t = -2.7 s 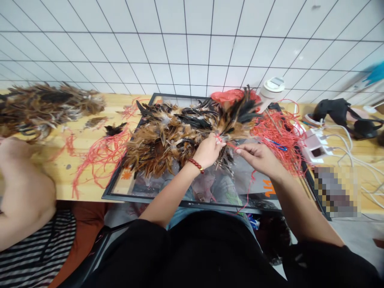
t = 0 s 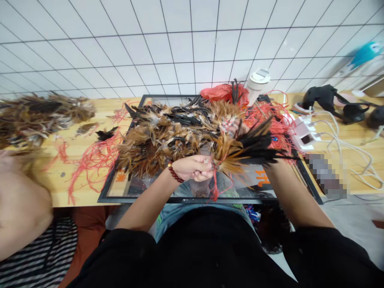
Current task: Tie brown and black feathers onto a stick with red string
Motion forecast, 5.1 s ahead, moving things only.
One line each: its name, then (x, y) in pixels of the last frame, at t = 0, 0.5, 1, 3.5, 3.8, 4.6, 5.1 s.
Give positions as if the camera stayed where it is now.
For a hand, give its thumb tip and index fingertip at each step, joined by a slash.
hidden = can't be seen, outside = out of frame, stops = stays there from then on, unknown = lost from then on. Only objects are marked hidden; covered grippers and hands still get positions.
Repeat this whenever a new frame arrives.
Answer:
stick with brown and black feathers: (232, 152) (231, 171) (206, 130) (202, 122) (198, 121) (205, 121) (207, 121)
red binding string: (215, 182) (210, 191) (223, 187) (222, 172) (220, 168) (222, 172) (222, 173)
small brown feather tuft: hidden hidden hidden (231, 115) (229, 112) (216, 127) (217, 127)
left hand: (213, 168)/(205, 171) (211, 179)/(201, 180) (197, 148)/(199, 154) (204, 134)/(204, 140) (200, 134)/(202, 139) (207, 134)/(207, 140) (211, 136)/(209, 140)

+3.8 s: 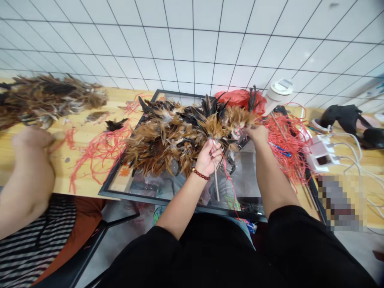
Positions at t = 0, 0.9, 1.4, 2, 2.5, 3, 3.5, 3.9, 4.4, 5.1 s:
stick with brown and black feathers: (212, 126) (221, 127) (223, 128) (246, 137) (246, 177) (242, 161) (241, 130) (239, 109) (229, 110) (213, 106)
red binding string: (230, 178) (232, 183) (232, 185) (252, 199) (264, 187) (269, 183) (274, 178) (245, 175) (244, 165) (226, 162)
small brown feather tuft: (243, 119) (232, 135) (233, 135) hidden hidden hidden hidden hidden hidden hidden
left hand: (213, 139)/(214, 145) (220, 141)/(219, 146) (225, 144)/(222, 147) (235, 159)/(234, 156) (231, 177)/(241, 172) (224, 167)/(222, 164) (227, 147)/(221, 145) (235, 122)/(228, 130) (224, 122)/(225, 127) (211, 117)/(213, 121)
right hand: (246, 128)/(249, 132) (220, 145)/(224, 145) (223, 144)/(227, 144) (243, 158)/(241, 161) (236, 162)/(236, 162) unknown

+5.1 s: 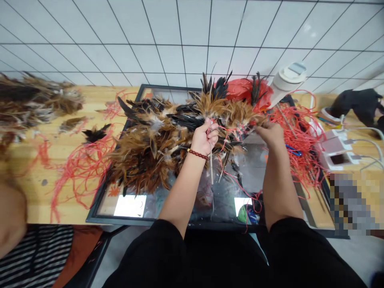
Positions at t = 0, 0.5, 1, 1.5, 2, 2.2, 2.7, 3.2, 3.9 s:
stick with brown and black feathers: (211, 105) (222, 107) (228, 107) (226, 109) (226, 106) (238, 117) (241, 150) (222, 82) (226, 97)
red binding string: (231, 172) (233, 176) (238, 183) (237, 185) (245, 172) (248, 171) (252, 175) (257, 176) (250, 172)
small brown feather tuft: (251, 116) (251, 105) (242, 112) (240, 112) hidden hidden hidden hidden hidden
left hand: (210, 118)/(212, 124) (220, 122)/(223, 128) (228, 123)/(229, 128) (231, 128)/(224, 133) (222, 127)/(216, 125) (220, 125)/(222, 128) (227, 150)/(232, 151) (216, 121)/(209, 117) (233, 120)/(220, 126)
right hand: (253, 127)/(259, 133) (241, 121)/(244, 120) (228, 123)/(233, 125) (225, 123)/(229, 124) (231, 131)/(229, 136) (234, 128)/(231, 133) (235, 132)/(236, 134) (240, 148)/(241, 150) (238, 131)/(233, 141)

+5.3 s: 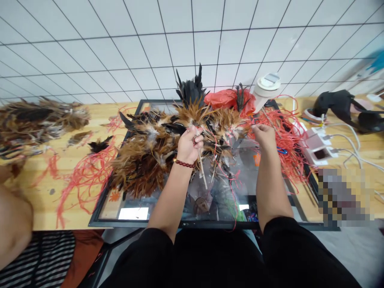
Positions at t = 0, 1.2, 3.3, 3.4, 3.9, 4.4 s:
stick with brown and black feathers: (192, 114) (225, 120) (222, 132) (211, 114) (218, 110) (191, 101)
red binding string: (230, 172) (234, 185) (244, 174) (245, 169) (236, 175) (237, 172)
left hand: (197, 124)/(195, 130) (225, 135)/(221, 140) (206, 146)/(211, 136) (204, 136)/(202, 132) (215, 130)/(209, 134) (191, 119)/(193, 128)
right hand: (250, 125)/(248, 130) (232, 138)/(226, 140) (228, 138)/(228, 141) (230, 140)/(229, 144) (216, 140)/(212, 139) (234, 119)/(230, 129)

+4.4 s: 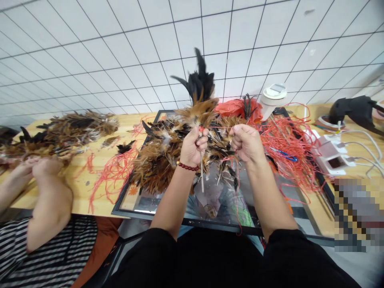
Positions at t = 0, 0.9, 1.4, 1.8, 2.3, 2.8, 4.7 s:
stick with brown and black feathers: (199, 110) (202, 123) (201, 119) (213, 118) (217, 116) hidden (204, 125)
red binding string: (238, 172) (245, 167) (238, 169) (234, 184) (230, 182) (237, 173) (252, 153)
small brown feather tuft: hidden hidden (241, 127) (230, 122) (227, 120) hidden hidden
left hand: (199, 125)/(200, 132) (203, 132)/(208, 137) (204, 127)/(209, 133) (214, 127)/(217, 133) (225, 130)/(218, 136) unknown
right hand: (234, 124)/(232, 134) (236, 145)/(234, 147) (243, 133)/(244, 136) (221, 133)/(224, 133) (219, 133)/(222, 131) (218, 138)/(218, 145) (256, 142)/(256, 129)

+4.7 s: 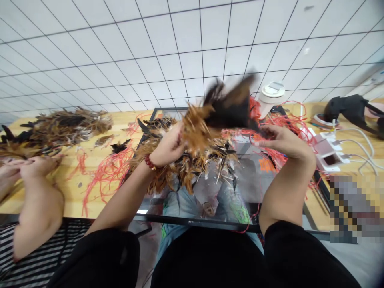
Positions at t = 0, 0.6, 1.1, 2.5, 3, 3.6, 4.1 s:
stick with brown and black feathers: (204, 124) (203, 103) (194, 114) (204, 119) (206, 120) (205, 121) (207, 116)
red binding string: (252, 152) (239, 166) (241, 167) (227, 175) stops
left hand: (195, 141)/(194, 136) (199, 117)/(205, 129) (191, 125)/(202, 129) (204, 130)/(205, 139) (205, 131)/(204, 140) (212, 138)/(204, 141) (205, 137)/(200, 134)
right hand: (256, 141)/(256, 128) (225, 128)/(223, 135) (224, 137)/(224, 142) (208, 140)/(212, 141) (207, 145)/(210, 143) (208, 141)/(212, 133) (208, 140)/(208, 144)

